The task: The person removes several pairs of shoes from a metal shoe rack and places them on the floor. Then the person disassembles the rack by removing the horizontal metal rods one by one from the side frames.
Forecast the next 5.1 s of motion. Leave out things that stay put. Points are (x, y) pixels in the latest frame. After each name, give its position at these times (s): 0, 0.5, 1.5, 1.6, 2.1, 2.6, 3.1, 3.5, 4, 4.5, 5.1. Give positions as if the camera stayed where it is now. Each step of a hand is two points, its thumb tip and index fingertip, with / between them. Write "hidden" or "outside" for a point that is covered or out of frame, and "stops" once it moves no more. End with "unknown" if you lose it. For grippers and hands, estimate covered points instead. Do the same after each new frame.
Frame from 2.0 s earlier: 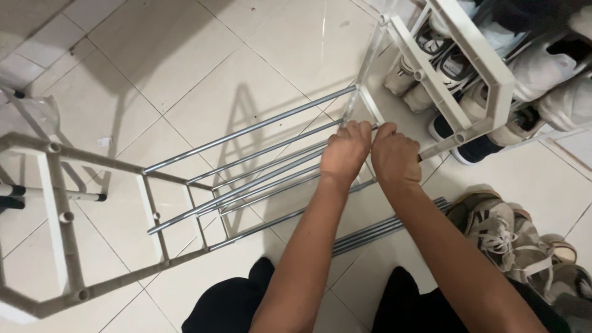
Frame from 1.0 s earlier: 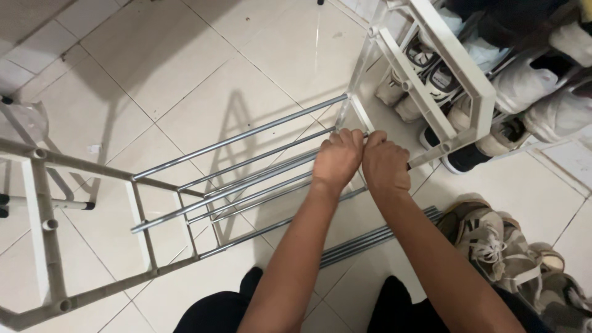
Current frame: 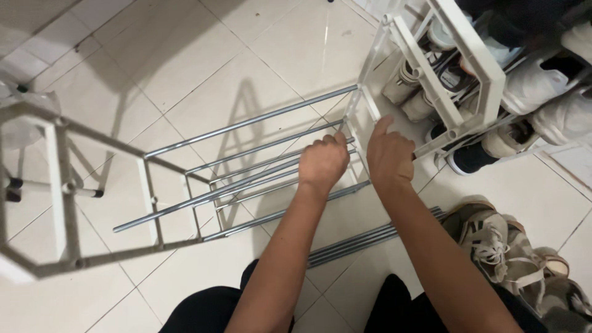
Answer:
gray metal rod: (234, 185) (236, 212) (428, 234) (422, 230) (392, 220) (385, 216) (375, 222) stops
gray metal rod: (252, 121) (252, 121) (252, 121) (252, 121) (252, 121) (252, 121) (252, 121) (252, 121) (252, 121) (267, 123) (269, 118)
white-sided shoe rack with metal rods: (262, 179) (263, 175) (271, 177) (271, 177) (271, 177) (271, 177) (271, 177) (271, 177) (283, 171) (280, 176) (274, 171)
left hand: (336, 149)/(333, 148) (352, 171)/(348, 164) (350, 234)/(340, 229) (344, 235)/(339, 228) (320, 242)/(323, 237) (317, 234)/(321, 229) (328, 240)/(329, 233) (251, 182)/(245, 169) (182, 163)/(160, 156) (161, 144)/(156, 160) (151, 145)/(154, 154)
right hand: (381, 141)/(392, 121) (360, 165)/(358, 157) (424, 231)/(420, 205) (406, 231)/(410, 208) (378, 230)/(380, 215) (372, 231)/(374, 216) (368, 220)/(368, 212) (312, 182)/(310, 172) (216, 167)/(203, 144) (181, 154)/(177, 146) (169, 146)/(185, 145)

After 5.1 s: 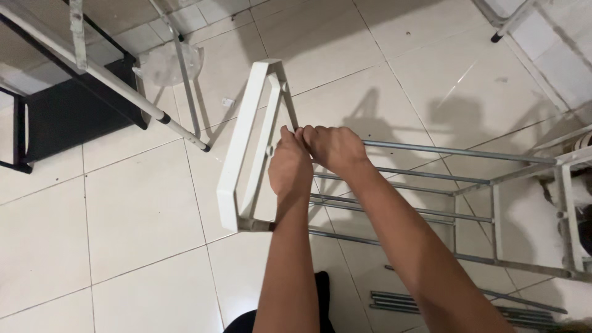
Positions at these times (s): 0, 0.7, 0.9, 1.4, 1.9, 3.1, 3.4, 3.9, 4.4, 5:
gray metal rod: (427, 149) (423, 153) (423, 152) (427, 152) (428, 155) (394, 163) (386, 160) (381, 171) (374, 172) (371, 171)
white-sided shoe rack with metal rods: (407, 203) (407, 206) (408, 205) (406, 207) (405, 210) (377, 217) (377, 219) (379, 226) stops
left hand: (298, 131)/(292, 139) (298, 130)/(292, 138) (297, 130)/(292, 138) (297, 126)/(293, 132) (300, 132)/(294, 135) (468, 206)/(474, 168) (511, 199)/(522, 168) (499, 190)/(508, 170) (514, 183)/(504, 175) (520, 177)/(498, 178)
right hand: (307, 137)/(318, 140) (302, 136)/(313, 141) (301, 135)/(315, 144) (307, 143)/(315, 142) (370, 156)/(376, 133) (522, 205)/(558, 187) (534, 189)/(566, 187) (529, 187)/(541, 191) (528, 188)/(531, 191) (525, 184)/(530, 191)

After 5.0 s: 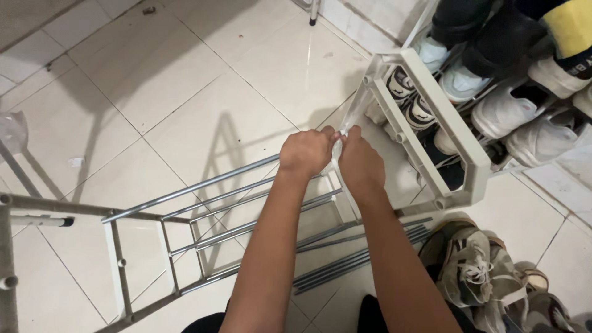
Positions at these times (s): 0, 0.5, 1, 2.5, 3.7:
gray metal rod: (222, 177) (225, 180) (221, 185) (221, 183) (186, 197)
left hand: (337, 134)/(328, 139) (332, 147)/(331, 130) (337, 135)/(325, 141) (333, 138)/(324, 137) (312, 144)/(299, 148)

